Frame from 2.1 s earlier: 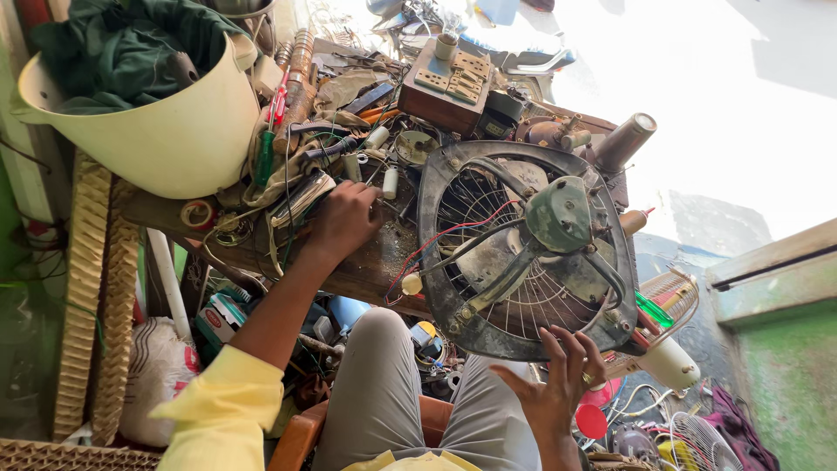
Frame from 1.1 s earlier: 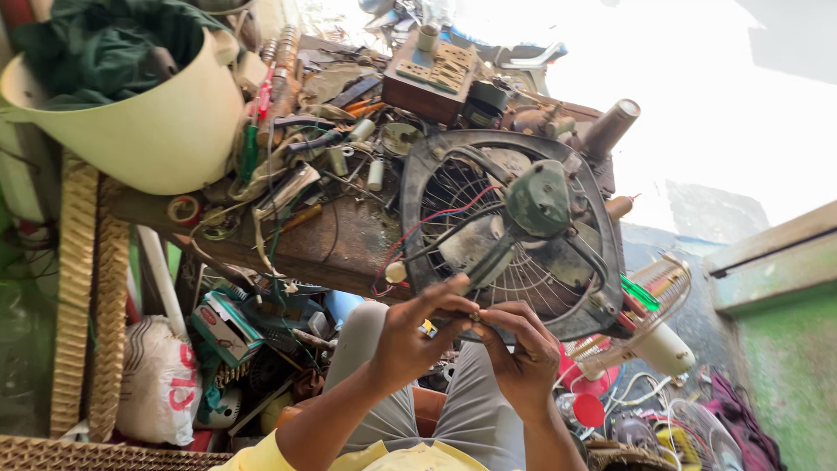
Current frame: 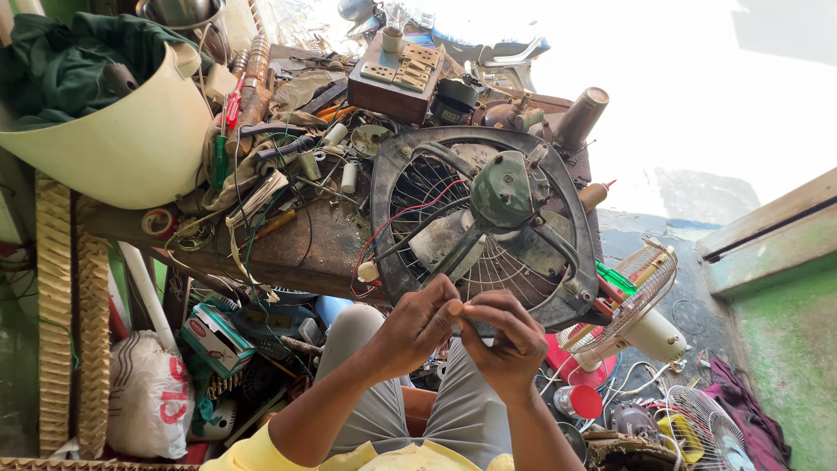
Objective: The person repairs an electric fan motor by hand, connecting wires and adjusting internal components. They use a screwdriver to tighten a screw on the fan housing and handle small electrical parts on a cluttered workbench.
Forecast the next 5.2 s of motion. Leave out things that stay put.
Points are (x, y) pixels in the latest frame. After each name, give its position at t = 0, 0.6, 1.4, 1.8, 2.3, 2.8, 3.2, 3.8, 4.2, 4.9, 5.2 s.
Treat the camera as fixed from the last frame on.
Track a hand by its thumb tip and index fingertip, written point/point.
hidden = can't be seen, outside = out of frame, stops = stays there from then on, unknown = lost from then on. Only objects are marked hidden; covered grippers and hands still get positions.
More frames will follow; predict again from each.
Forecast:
small metal bolt: (459, 307) (461, 311) (458, 309) (459, 297) hidden hidden hidden (449, 223) hidden hidden hidden
left hand: (459, 304)/(454, 311) (459, 296)/(454, 317) (454, 301)/(453, 319) (454, 299)/(457, 300) (463, 289)/(450, 307) (461, 279)/(448, 295) (463, 284)/(455, 283) (439, 237)/(443, 224) (463, 227)/(472, 224) (459, 222)/(472, 236) (457, 223)/(470, 231)
right hand: (457, 319)/(466, 304) (459, 321)/(470, 309) (456, 317)/(465, 300) (458, 310)/(466, 294) (455, 310)/(464, 294) (457, 303)/(465, 287) (463, 298)/(468, 282) (487, 292)/(495, 281) (489, 297)/(493, 285) stops

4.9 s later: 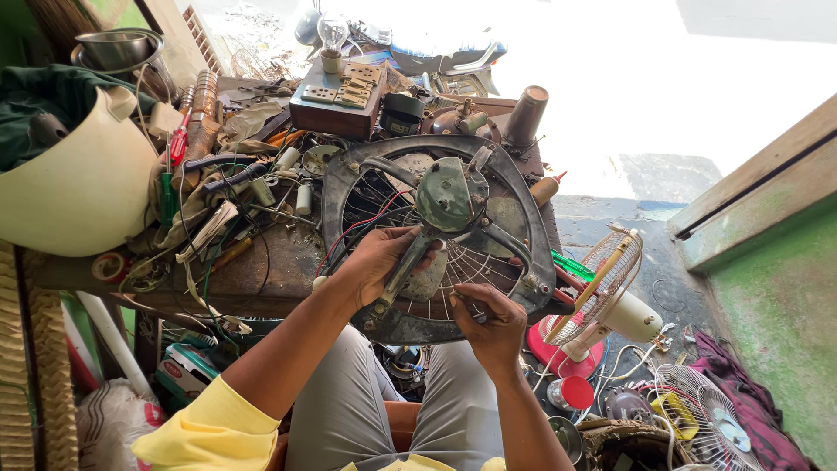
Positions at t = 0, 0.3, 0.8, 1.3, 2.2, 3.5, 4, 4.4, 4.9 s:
dark metal exhaust fan with green motor: (437, 238) (437, 238) (436, 240) (437, 242) (431, 244) (413, 240) stops
left hand: (417, 227)/(433, 239) (415, 228)/(430, 234) (415, 230)/(429, 238) (414, 236)/(433, 238) (427, 249)/(437, 237) stops
right hand: (453, 299)/(457, 287) (451, 301)/(455, 290) (448, 302)/(452, 289) (449, 302)/(453, 290) (447, 303)/(450, 290) (431, 247)/(432, 233) stops

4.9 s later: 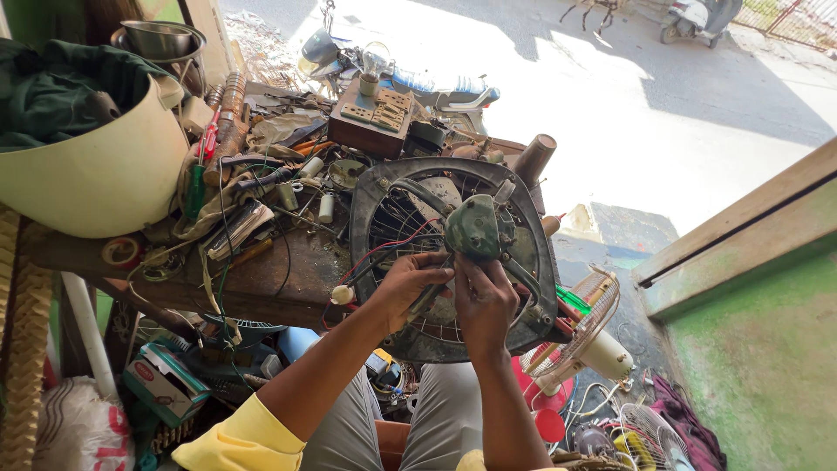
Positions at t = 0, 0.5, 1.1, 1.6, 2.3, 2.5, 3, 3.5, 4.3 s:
right hand: (460, 265)/(461, 252) (462, 268)/(466, 256) (455, 262)/(463, 257) (455, 257)/(465, 255) (450, 256)/(462, 260) (450, 255)/(463, 261) (452, 260)/(464, 262) (457, 264)/(466, 260) (454, 275)/(456, 271)

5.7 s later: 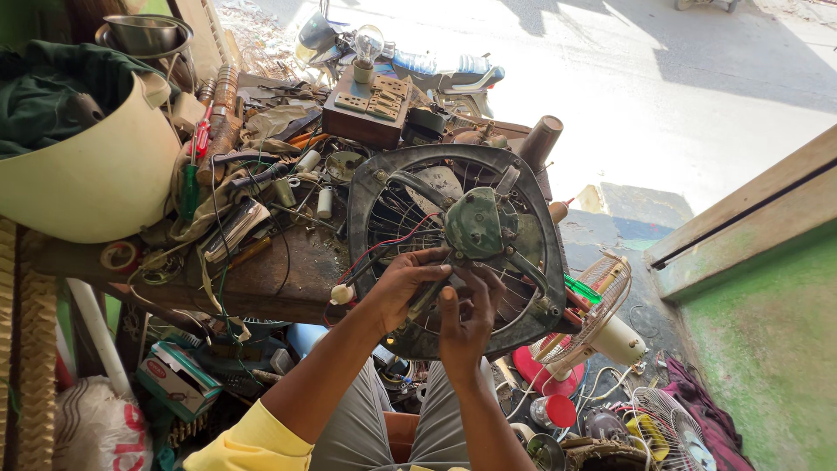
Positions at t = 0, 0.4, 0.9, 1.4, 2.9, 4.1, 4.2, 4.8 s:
right hand: (447, 287)/(458, 265) (437, 288)/(459, 264) (434, 290)/(469, 262) (427, 290)/(456, 261) (433, 287)/(451, 260) (457, 260)/(465, 252) stops

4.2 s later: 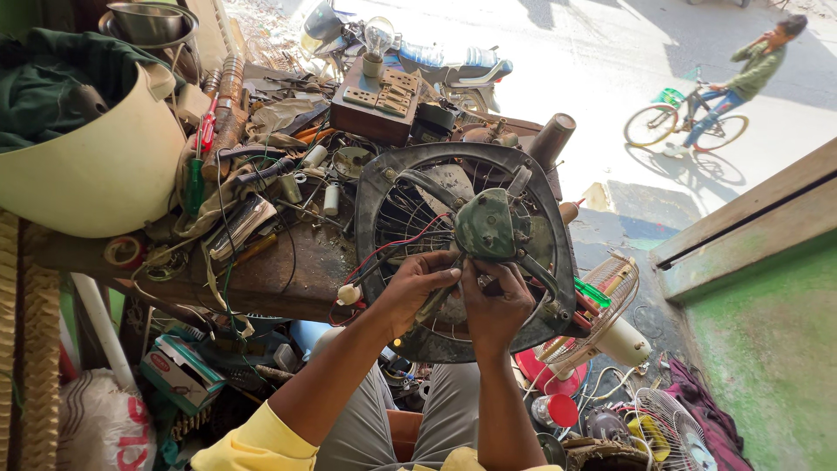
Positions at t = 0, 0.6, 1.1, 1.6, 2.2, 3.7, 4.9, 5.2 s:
right hand: (468, 265)/(475, 261) (470, 269)/(477, 261) (469, 261)/(475, 257) (465, 259)/(475, 263) (471, 273)/(458, 258) (464, 275)/(455, 264) (466, 277)/(456, 270) (469, 276)/(455, 262)

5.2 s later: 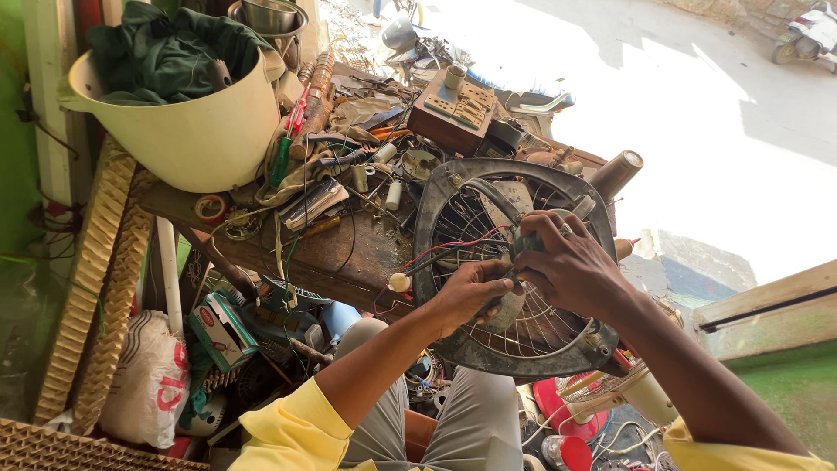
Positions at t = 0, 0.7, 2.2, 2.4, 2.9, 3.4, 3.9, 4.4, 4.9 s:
right hand: (530, 284)/(519, 268) (530, 285)/(517, 274) (527, 285)/(522, 274) (528, 288)/(518, 275) (528, 284)/(522, 273) (532, 288)/(524, 278) (535, 287)/(524, 273) (531, 298)/(535, 261) (558, 379)/(594, 354)

